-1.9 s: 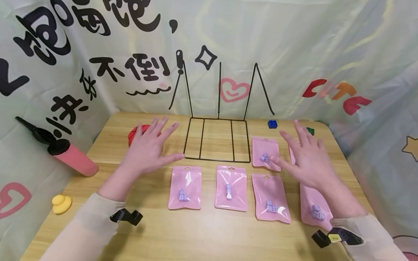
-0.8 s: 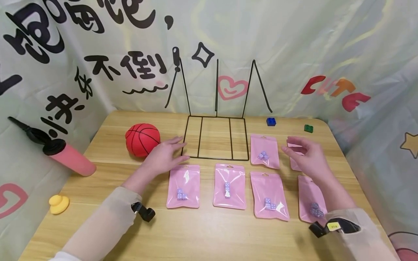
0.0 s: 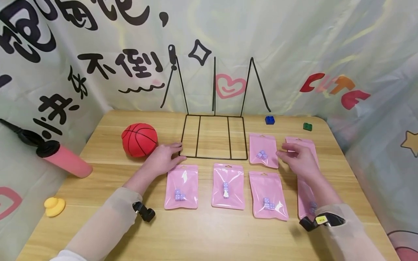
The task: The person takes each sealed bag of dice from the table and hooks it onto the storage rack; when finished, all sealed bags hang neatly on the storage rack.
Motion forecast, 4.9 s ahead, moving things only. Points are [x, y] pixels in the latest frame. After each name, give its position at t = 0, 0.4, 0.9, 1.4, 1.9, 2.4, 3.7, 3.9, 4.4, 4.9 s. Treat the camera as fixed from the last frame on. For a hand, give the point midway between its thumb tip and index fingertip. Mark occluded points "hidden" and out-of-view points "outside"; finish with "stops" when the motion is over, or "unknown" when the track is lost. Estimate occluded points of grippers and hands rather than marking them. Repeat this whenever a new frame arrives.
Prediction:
pink sealed bag of dice: [263, 151] [263, 151] [262, 151] [264, 150] [267, 150] [268, 144] [264, 132] [264, 130] [260, 120] [256, 107]
right hand: [284, 149] [282, 152] [280, 152] [281, 152] [284, 153] [286, 149] [282, 138] [281, 137] [276, 128] [272, 115]

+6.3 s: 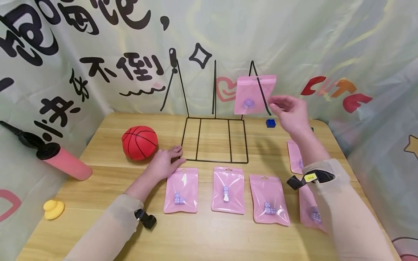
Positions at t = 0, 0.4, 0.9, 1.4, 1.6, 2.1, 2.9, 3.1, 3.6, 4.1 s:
pink sealed bag of dice: [298, 158] [298, 158] [298, 158] [298, 158] [298, 158] [299, 159] [300, 143] [296, 141] [278, 144] [268, 136]
right hand: [274, 101] [287, 117] [306, 138] [320, 151] [321, 156] [316, 159] [314, 149] [311, 147] [292, 151] [281, 144]

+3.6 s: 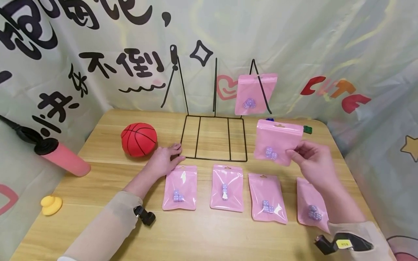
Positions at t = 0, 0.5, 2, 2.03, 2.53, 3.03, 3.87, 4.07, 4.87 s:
pink sealed bag of dice: [278, 143] [268, 135] [258, 113] stops
right hand: [292, 151] [281, 142] [275, 122] [276, 122] [292, 136] [312, 156] [338, 186] [338, 195] [335, 195]

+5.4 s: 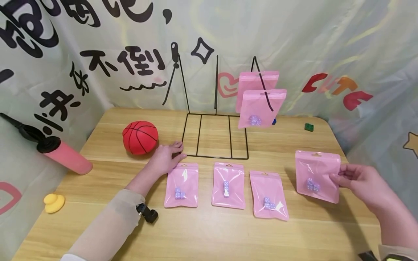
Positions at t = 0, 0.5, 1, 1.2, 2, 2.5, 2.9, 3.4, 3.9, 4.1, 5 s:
pink sealed bag of dice: [317, 176] [307, 161] [280, 147] [270, 144] [224, 134] [216, 128] [214, 116] [215, 100] stops
right hand: [335, 177] [324, 162] [297, 147] [287, 143] [244, 135] [233, 129] [231, 116] [230, 102] [235, 100] [241, 111] [289, 165]

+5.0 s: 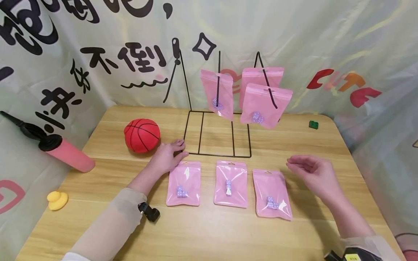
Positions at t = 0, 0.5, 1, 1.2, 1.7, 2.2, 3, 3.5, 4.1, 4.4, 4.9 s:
pink sealed bag of dice: [272, 194] [272, 194] [273, 193] [275, 190] [275, 170] [264, 150] [228, 137] [217, 129] [217, 118] [218, 114] [218, 108]
right hand: [292, 164] [293, 187] [290, 188] [291, 187] [293, 170] [281, 152] [250, 139] [239, 131] [237, 121] stops

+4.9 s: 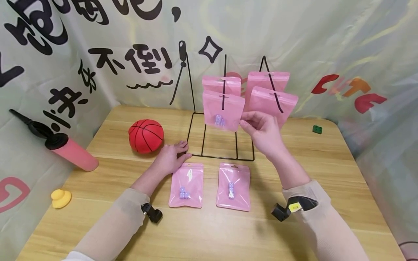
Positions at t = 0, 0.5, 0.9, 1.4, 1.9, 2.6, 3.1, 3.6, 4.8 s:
pink sealed bag of dice: [187, 186] [187, 186] [187, 186] [187, 186] [187, 186] [187, 186] [187, 185] [186, 179] [167, 129]
right hand: [244, 121] [250, 143] [252, 150] [252, 154] stops

